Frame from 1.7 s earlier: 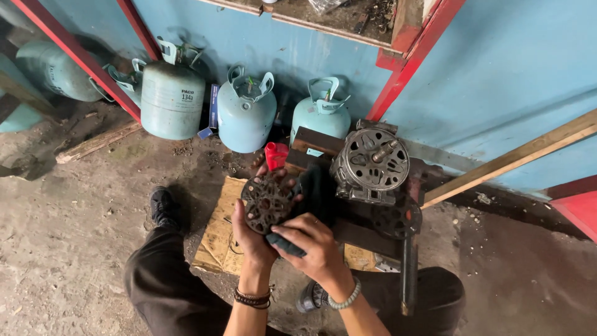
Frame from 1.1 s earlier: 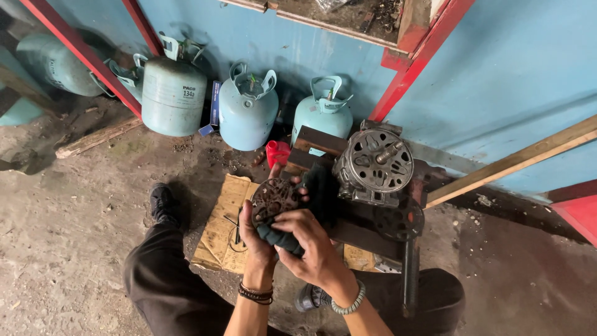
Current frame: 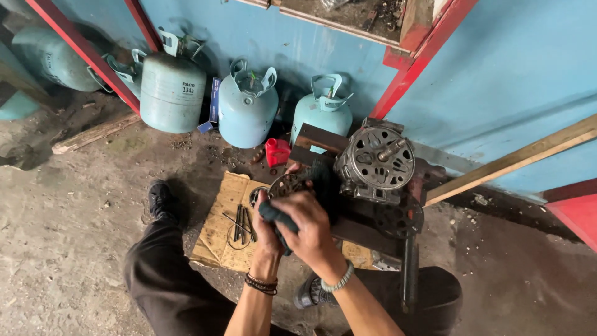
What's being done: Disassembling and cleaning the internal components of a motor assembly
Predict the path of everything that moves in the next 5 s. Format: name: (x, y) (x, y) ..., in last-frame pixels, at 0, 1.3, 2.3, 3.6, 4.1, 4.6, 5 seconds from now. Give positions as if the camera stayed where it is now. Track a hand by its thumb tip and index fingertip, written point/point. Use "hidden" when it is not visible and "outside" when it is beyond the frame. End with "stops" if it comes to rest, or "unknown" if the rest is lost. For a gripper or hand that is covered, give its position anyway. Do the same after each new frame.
round perforated metal valve plate: (285, 190) (283, 190) (273, 208) (284, 200) (280, 201) (279, 201) (276, 204)
dark green cleaning rag: (278, 218) (288, 210) (287, 202) (298, 230) (297, 215) (295, 216) (301, 214)
left hand: (258, 197)/(282, 201) (259, 189)/(279, 191) (255, 173)/(289, 164) (264, 197)/(291, 156) (259, 200)/(287, 159) (256, 202)/(287, 158) (254, 187)/(278, 164)
right hand: (272, 212)/(269, 203) (279, 201)/(282, 192) (275, 209)/(274, 204) (290, 225)/(291, 216) (287, 208)/(288, 202) (288, 207)/(292, 204) (296, 196)/(302, 193)

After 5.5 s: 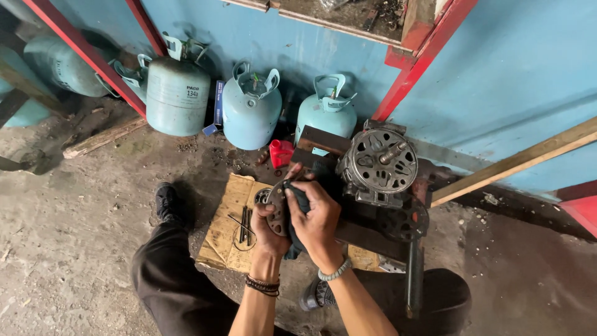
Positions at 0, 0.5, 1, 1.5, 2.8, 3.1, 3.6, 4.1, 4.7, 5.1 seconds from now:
round perforated metal valve plate: (279, 207) (283, 212) (274, 208) (282, 197) (283, 207) (289, 207) (282, 209) (275, 207) (286, 207) (296, 201)
dark green cleaning rag: (298, 210) (305, 213) (300, 226) (297, 229) (305, 223) (304, 226) (301, 224) (304, 223) (303, 212) (308, 246)
left hand: (270, 206)/(284, 190) (263, 205)/(292, 165) (250, 203)/(277, 173) (258, 195)/(275, 179) (267, 197)/(286, 173) (276, 191)/(299, 166) (262, 207)/(286, 178) (254, 204)/(277, 174) (264, 182)/(289, 178) (273, 198)/(283, 181)
right hand: (282, 189)/(284, 185) (297, 201)/(300, 197) (293, 211)/(297, 204) (285, 222)/(286, 214) (295, 210)/(293, 205) (290, 219)/(288, 215) (290, 215)/(292, 212) (299, 214)/(300, 208) (307, 224)/(299, 205) (307, 212)/(314, 193)

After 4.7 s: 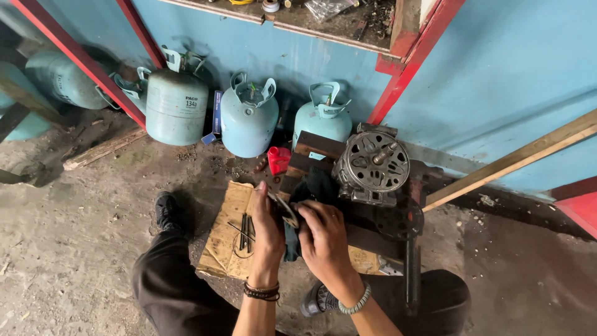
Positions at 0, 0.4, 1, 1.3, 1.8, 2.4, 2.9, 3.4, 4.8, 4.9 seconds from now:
round perforated metal valve plate: (285, 209) (294, 203) (299, 206) (297, 207) (297, 207) (308, 211) (316, 201) (319, 199) (369, 208) (379, 203)
dark green cleaning rag: (300, 213) (305, 245) (305, 245) (305, 245) (305, 245) (305, 245) (305, 245) (305, 245) (301, 190) (302, 187)
left hand: (262, 185)/(287, 181) (272, 201)/(281, 184) (285, 209)/(280, 194) (281, 208)/(278, 199) (280, 208)/(276, 200) (284, 216)/(283, 205) (307, 207)/(298, 192) (247, 228)/(257, 246) (287, 182)/(284, 177) (299, 185)/(279, 176)
right hand: (305, 226)/(297, 207) (304, 213)/(311, 195) (313, 208)/(321, 186) (306, 211)/(316, 187) (305, 219)/(311, 192) (314, 228)/(327, 196) (324, 213)/(329, 201) (328, 216)/(337, 209) (382, 227)/(406, 208) (394, 222)/(419, 202)

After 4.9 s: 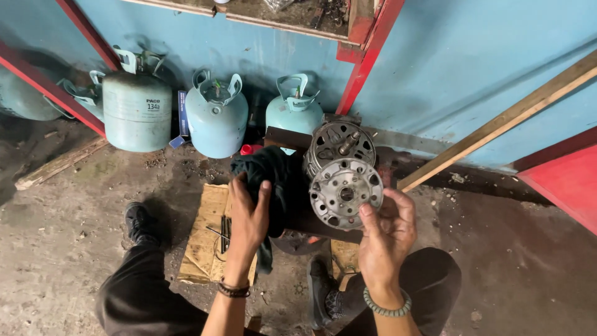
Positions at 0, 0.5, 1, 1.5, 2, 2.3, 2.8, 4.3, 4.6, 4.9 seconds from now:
round perforated metal valve plate: (346, 194) (365, 177) (368, 142) (363, 140) (343, 135) (340, 143) stops
dark green cleaning rag: (271, 185) (266, 185) (271, 202) stops
left hand: (267, 183)/(247, 175) (261, 206)/(234, 174) (290, 184)/(291, 164) (330, 133)/(332, 122) (315, 131)/(315, 128) (312, 137)/(313, 135) (312, 138)/(312, 129) (314, 149)/(310, 138) stops
right hand: (363, 212)/(385, 189) (386, 184)/(402, 155) (386, 129)/(387, 108) (363, 110)/(354, 102) (344, 113)/(341, 102) (360, 145)/(359, 113) (365, 145)/(365, 119) (364, 138)/(366, 112) (361, 140)/(365, 112) (365, 140)/(364, 125)

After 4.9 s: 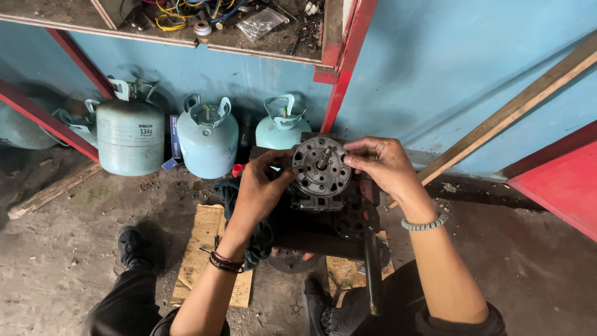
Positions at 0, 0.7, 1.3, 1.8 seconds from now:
right hand: (346, 162)/(345, 147) (348, 161)/(348, 149) (350, 163)/(347, 152) (347, 177)/(348, 157)

